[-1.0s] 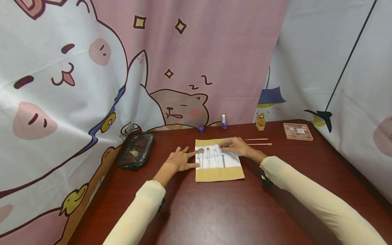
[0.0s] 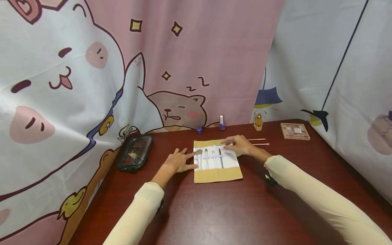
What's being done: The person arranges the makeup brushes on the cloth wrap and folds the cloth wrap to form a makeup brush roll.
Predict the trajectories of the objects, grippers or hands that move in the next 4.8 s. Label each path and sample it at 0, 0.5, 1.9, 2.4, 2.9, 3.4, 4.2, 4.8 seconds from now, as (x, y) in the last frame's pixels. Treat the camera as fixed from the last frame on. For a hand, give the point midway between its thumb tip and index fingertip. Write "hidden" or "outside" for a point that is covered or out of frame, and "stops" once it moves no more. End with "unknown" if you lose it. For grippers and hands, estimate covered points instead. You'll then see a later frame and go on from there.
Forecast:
pink makeup brush with coral bristles: (259, 144) (259, 144) (259, 144) (258, 145) (257, 142) (252, 139) (233, 137) (226, 141)
right hand: (228, 146) (239, 142) (270, 144) (270, 145) (269, 138) (261, 130) (240, 127) (230, 132)

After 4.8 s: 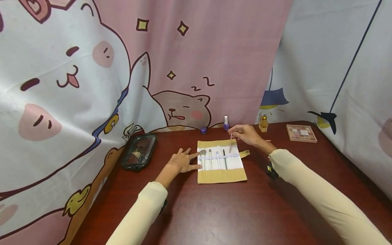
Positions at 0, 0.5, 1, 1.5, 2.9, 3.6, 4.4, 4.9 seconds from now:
pink makeup brush with coral bristles: (231, 142) (231, 146) (231, 155) (232, 160) stops
right hand: (235, 133) (233, 138) (233, 145) (234, 152) (241, 148) (254, 142) (269, 137) (271, 140)

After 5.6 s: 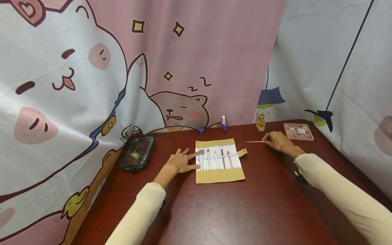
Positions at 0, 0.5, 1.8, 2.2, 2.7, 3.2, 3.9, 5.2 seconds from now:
thin pale pink makeup brush: (257, 142) (258, 144) (253, 138) (241, 139) (232, 142) (231, 147) (233, 157) (236, 163)
right hand: (269, 142) (270, 143) (258, 127) (245, 128) (235, 133) (234, 138) (235, 148) (237, 156)

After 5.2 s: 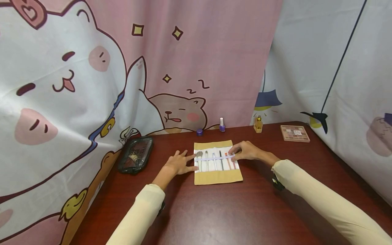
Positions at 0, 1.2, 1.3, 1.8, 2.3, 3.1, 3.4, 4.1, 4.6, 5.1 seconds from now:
thin pale pink makeup brush: (233, 163) (231, 154) (231, 154) (231, 154) (231, 154) hidden hidden hidden hidden hidden
left hand: (202, 162) (203, 164) (202, 166) (210, 187) (203, 182) (203, 169) (204, 166) (209, 177) (209, 172) (208, 159)
right hand: (235, 158) (238, 175) (241, 173) (242, 161) (241, 175) (243, 164) (241, 161) (240, 164) (237, 171) (235, 159)

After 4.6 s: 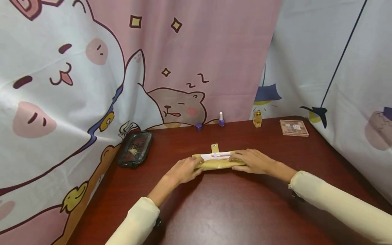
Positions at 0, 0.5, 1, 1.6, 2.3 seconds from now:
left hand: (208, 167) (207, 153) (208, 152) (218, 146) (220, 149)
right hand: (236, 165) (234, 153) (228, 150) (222, 154) (223, 153)

